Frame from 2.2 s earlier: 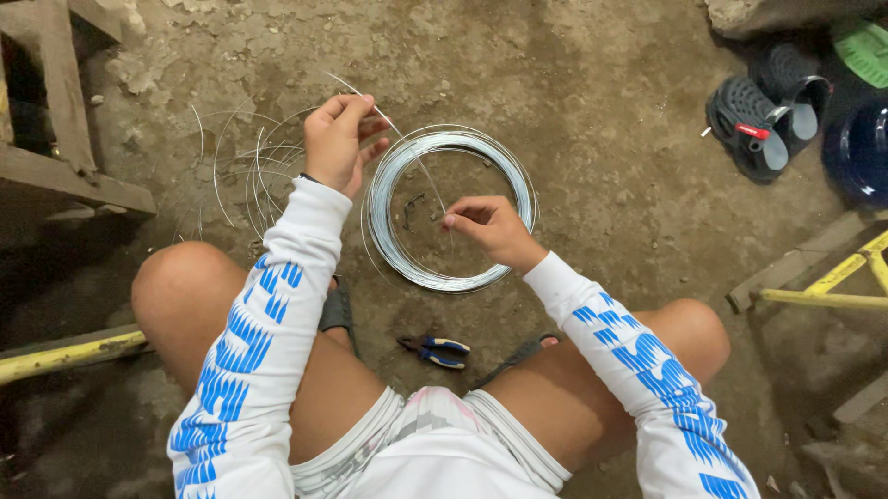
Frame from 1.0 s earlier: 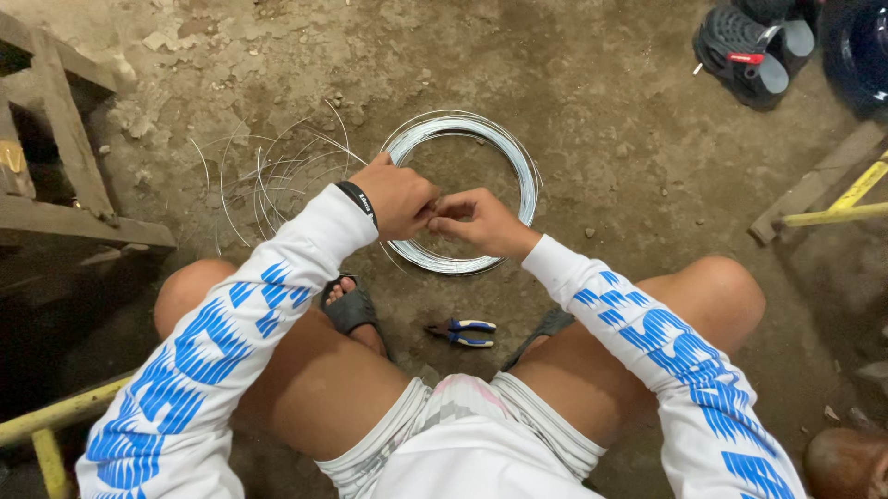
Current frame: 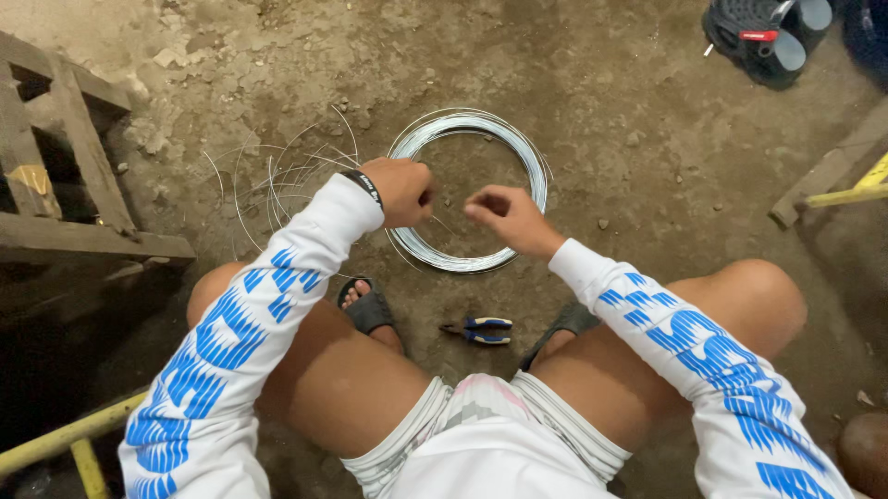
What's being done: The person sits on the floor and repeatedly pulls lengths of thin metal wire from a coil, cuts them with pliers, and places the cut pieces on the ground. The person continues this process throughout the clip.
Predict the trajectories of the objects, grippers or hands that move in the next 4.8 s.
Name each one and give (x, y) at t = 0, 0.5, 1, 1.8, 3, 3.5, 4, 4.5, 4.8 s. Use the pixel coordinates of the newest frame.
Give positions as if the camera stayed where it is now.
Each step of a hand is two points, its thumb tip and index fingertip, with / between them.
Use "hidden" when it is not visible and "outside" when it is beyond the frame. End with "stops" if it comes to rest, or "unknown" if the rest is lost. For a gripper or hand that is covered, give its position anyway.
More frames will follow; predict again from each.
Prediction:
blue-handled pliers: (476, 330) (461, 333) (465, 329) (455, 246) (465, 230) (467, 229) (465, 230) (465, 229) (472, 228)
thin metal wire lengths: (423, 208) (416, 196) (417, 192) (442, 207) (451, 216) stops
left hand: (423, 210)/(416, 208) (415, 195)/(410, 198) (419, 187)/(413, 190) (442, 203)/(434, 207) (452, 212)/(443, 213) stops
right hand: (473, 222)/(471, 215) (477, 346)/(467, 320) (474, 336)/(469, 311) (452, 275)/(445, 245) (455, 257)/(454, 232) (455, 252)/(459, 230) (455, 252)/(457, 230) (451, 243)/(454, 230) (455, 235)/(460, 235)

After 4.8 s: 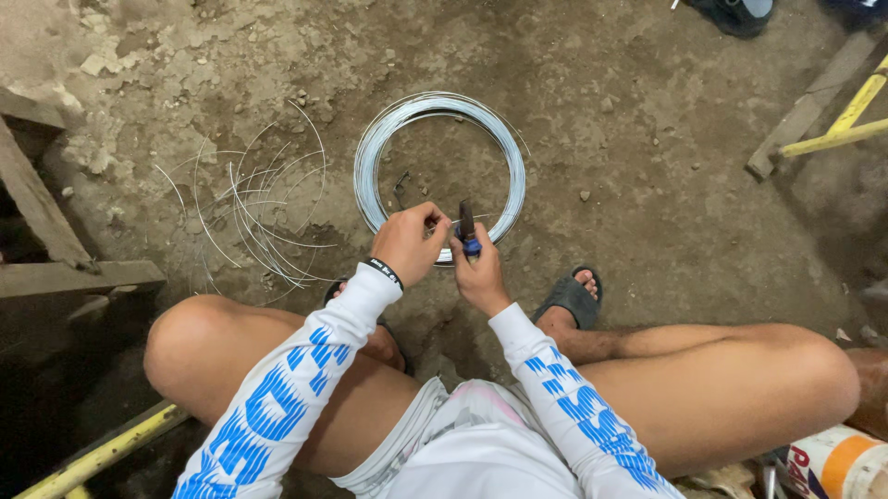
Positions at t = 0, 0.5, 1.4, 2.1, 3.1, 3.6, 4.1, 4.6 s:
blue-handled pliers: (468, 231) (477, 227) (478, 226) (458, 236) (445, 245) (449, 253) stops
left hand: (447, 221)/(439, 224) (448, 223)/(443, 221) (443, 217)/(436, 217) (450, 223)/(439, 223) (434, 198)/(424, 204) (446, 233)/(444, 239) (447, 233)/(445, 236) (436, 221)/(435, 223)
right hand: (451, 237)/(456, 235) (459, 232)/(464, 232) (461, 233)/(468, 231) (448, 245)/(454, 240) (441, 259)/(455, 252) (452, 267)/(457, 250) (461, 269)/(464, 251) (462, 265)/(461, 243)

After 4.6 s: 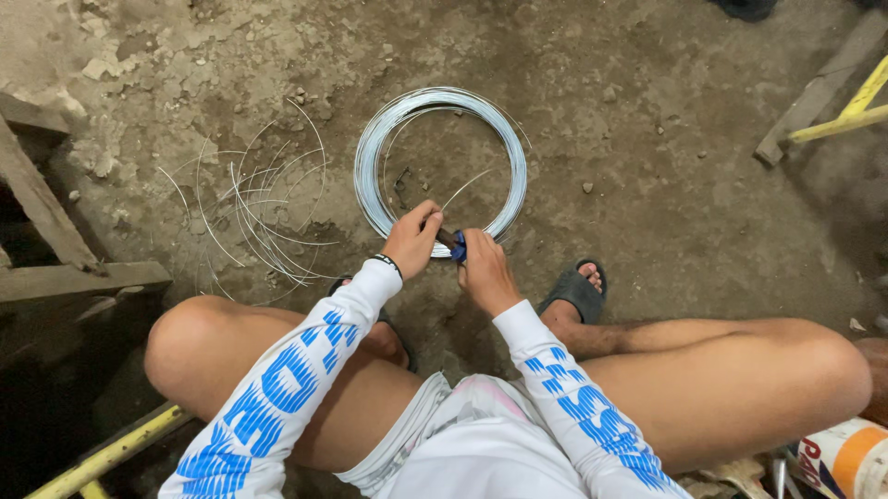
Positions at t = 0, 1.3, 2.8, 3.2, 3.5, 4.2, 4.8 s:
blue-handled pliers: (452, 244) (458, 301) stops
thin metal wire lengths: (445, 207) (431, 180) (421, 176) (425, 160) (429, 163) (414, 165) (387, 172)
left hand: (437, 216)/(436, 218) (421, 180)/(419, 183) (412, 175)/(414, 171) (414, 163)/(411, 160) (402, 163)/(403, 165) (365, 134)/(404, 141) (349, 134)/(383, 130)
right hand: (464, 260)/(463, 238) (429, 247)/(434, 239) (375, 231)/(369, 216) (460, 204)/(457, 192) (481, 190)/(472, 174) (442, 197)/(435, 196) (411, 223)/(406, 214)

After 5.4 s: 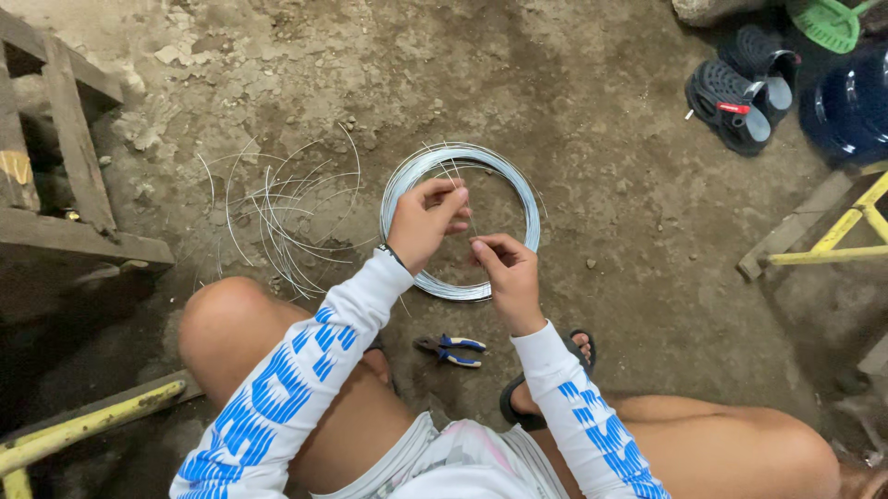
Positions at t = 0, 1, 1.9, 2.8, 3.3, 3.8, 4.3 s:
thin metal wire lengths: (462, 201) (466, 200) (461, 199) (454, 201) (470, 199) (484, 191) (473, 202)
left hand: (461, 193)/(465, 186) (444, 174)/(449, 174) (437, 169)/(451, 168) (452, 183)/(439, 166) (444, 174)/(449, 170) (466, 195)/(469, 185) (481, 222)/(482, 223)
right hand: (478, 246)/(473, 241) (489, 246)/(485, 242) (486, 248)/(483, 246) (479, 248)/(477, 245) (492, 244)/(487, 243) (501, 242)/(498, 241) (484, 243)/(483, 238)

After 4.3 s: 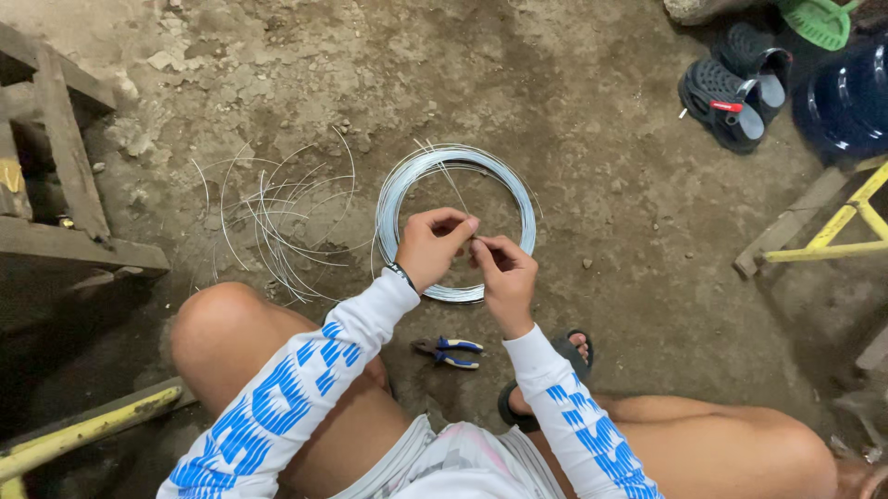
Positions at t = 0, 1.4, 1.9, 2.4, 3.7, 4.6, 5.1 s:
thin metal wire lengths: (463, 205) (440, 222) (443, 216) (442, 212) (442, 211) (456, 225) (456, 225)
left hand: (472, 225)/(474, 226) (424, 179)/(430, 185) (423, 180)/(429, 187) (428, 184)/(423, 179) (415, 169)/(407, 155) (445, 195)/(442, 178) (444, 193)/(440, 181)
right hand: (476, 246)/(475, 241) (454, 264)/(458, 259) (461, 263)/(465, 260) (461, 262)/(465, 259) (463, 261)/(461, 253) (468, 248)/(465, 244) (466, 251)/(462, 244)

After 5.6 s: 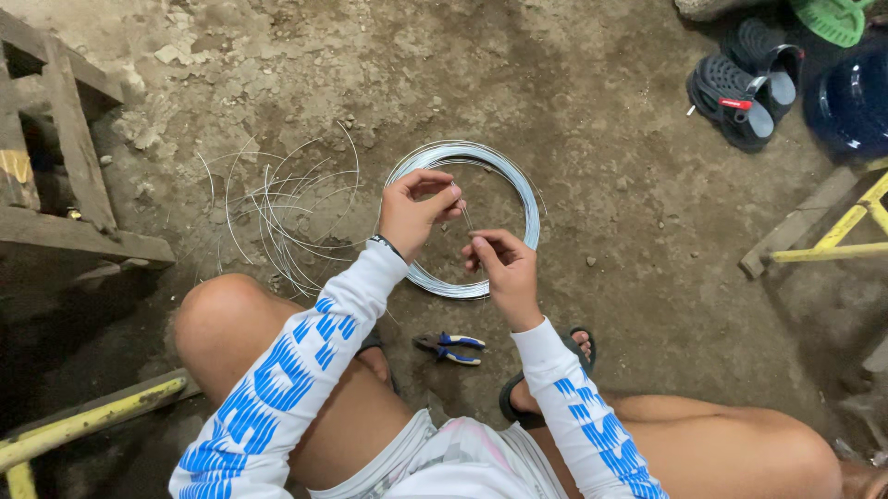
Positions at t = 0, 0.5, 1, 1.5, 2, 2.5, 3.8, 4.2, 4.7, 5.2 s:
left hand: (453, 190)/(451, 180) (455, 190)/(454, 177) (457, 193)/(454, 185) (471, 209)/(471, 196) (471, 209)/(470, 196) (458, 194)/(456, 184) (475, 223)/(471, 226) (479, 235)/(478, 238) (464, 207)/(464, 212) (454, 195)/(455, 200)
right hand: (478, 242)/(472, 234) (476, 245)/(470, 234) (477, 245)/(472, 234) (484, 241)/(478, 238) (482, 241)/(477, 238) (473, 249)/(469, 245) (481, 247)/(477, 250) (482, 245)/(477, 247) (474, 250)/(470, 252) (469, 255)/(463, 257)

